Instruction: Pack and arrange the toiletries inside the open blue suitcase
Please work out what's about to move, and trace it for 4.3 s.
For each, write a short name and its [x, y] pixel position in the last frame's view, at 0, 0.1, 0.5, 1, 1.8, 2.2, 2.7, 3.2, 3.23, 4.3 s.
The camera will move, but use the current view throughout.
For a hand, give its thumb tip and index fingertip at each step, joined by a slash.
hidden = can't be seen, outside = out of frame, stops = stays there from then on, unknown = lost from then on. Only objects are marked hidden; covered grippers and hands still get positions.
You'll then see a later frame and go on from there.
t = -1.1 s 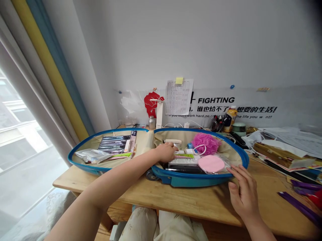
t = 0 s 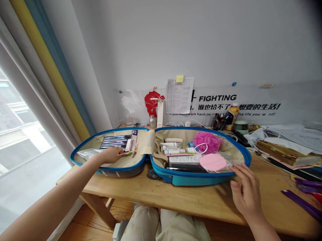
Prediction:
green packaged comb: [126, 153] [125, 150] [160, 137] [183, 151] [180, 159] stops
green packaged comb: hidden hidden hidden [122, 155] [122, 155] [125, 155] [136, 145] [177, 144] [182, 149] [179, 152]
left hand: [122, 155]/[121, 155] [123, 151]/[121, 153] [155, 140]/[156, 136] [176, 153]/[178, 149] [117, 155]/[121, 152] [120, 158]/[121, 155] [127, 148]/[132, 145] [168, 145]/[169, 143] [171, 148]/[173, 146] [125, 153]/[129, 150]

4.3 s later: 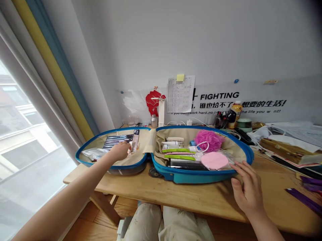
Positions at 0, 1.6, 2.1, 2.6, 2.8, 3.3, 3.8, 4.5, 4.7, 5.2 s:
small cosmetic tube: hidden [136, 147] [159, 144] [184, 141] hidden hidden hidden hidden hidden hidden
slim pale pink cosmetic box: [130, 147] [130, 147] [130, 147] [130, 147] [130, 147] [130, 147] [129, 149] [171, 137] stops
left hand: [127, 152]/[131, 149] [137, 149]/[134, 150] unknown

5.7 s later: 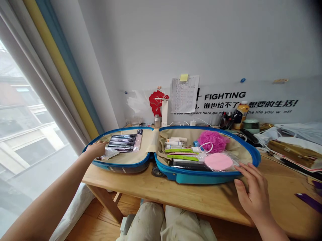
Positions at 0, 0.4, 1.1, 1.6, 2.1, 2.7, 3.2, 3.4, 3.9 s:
white plastic packet: [107, 153] [109, 153] [171, 137] [196, 147] stops
multipack of dark toothbrushes: [124, 142] [124, 142] [124, 142] [124, 142] [126, 142] [124, 140] [167, 135] [180, 148] [178, 151]
left hand: [107, 150]/[109, 144] [103, 159]/[111, 150] [157, 136]/[169, 131] [182, 147]/[194, 141] [127, 148]/[132, 134] [122, 146]/[128, 135] [147, 137]/[159, 128] [163, 144]/[178, 139] [162, 150]/[172, 149]

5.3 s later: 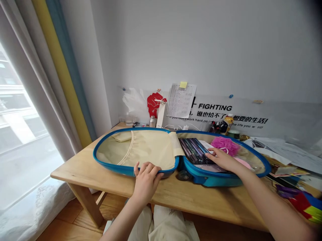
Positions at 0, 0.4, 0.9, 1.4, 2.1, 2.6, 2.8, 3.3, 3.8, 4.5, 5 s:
white plastic packet: [207, 145] [207, 145] [207, 145] [207, 145] [207, 145] [207, 145] [207, 145] [208, 146] [209, 136] [123, 149] [128, 155]
multipack of dark toothbrushes: [198, 153] [204, 154] [207, 152] [168, 129] [137, 142] [140, 141] stops
left hand: [158, 170]/[161, 172] [147, 170]/[151, 166] [116, 157]/[120, 153] [115, 157]/[120, 152] [117, 161]/[120, 154] [118, 161]/[120, 154] [117, 161]/[119, 154] [117, 161]/[119, 155] [117, 160]/[119, 153] [117, 161]/[112, 148] [117, 161]/[112, 148]
right hand: [205, 152]/[207, 150] [209, 149]/[214, 152] [215, 146]/[215, 150] [180, 123]/[179, 120] [142, 136]/[143, 132] [163, 126]/[163, 124] [196, 134]/[198, 135] [202, 150]/[208, 145] [208, 135]/[212, 132] [123, 159]/[124, 147] [123, 151]/[126, 149]

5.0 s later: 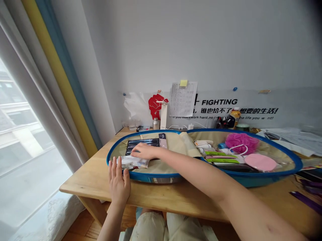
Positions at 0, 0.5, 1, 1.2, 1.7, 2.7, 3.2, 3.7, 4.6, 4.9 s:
magenta bath pouf: [241, 143] [235, 144] [229, 129] [189, 122] [120, 147] [123, 147] stops
pink sponge in clear wrapper: [260, 162] [260, 162] [260, 162] [260, 162] [260, 162] hidden hidden [175, 144] [158, 165] [156, 164]
right hand: [130, 157]/[132, 155] [210, 132]/[215, 125] [219, 126]/[231, 117] [191, 125]/[193, 118] [121, 148]/[124, 141] unknown

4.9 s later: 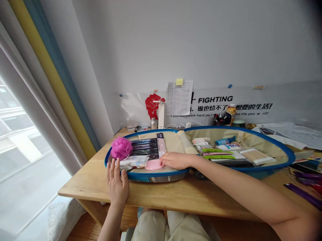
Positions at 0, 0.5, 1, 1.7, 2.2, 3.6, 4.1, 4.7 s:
bag of cotton swabs: [257, 156] [255, 157] [210, 161] [156, 165] stops
small blue bottle: [225, 141] [225, 141] [225, 141] [225, 141] [225, 141] [220, 141] [195, 123] [138, 152]
right hand: [163, 161]/[161, 167] [230, 149]/[229, 144] unknown

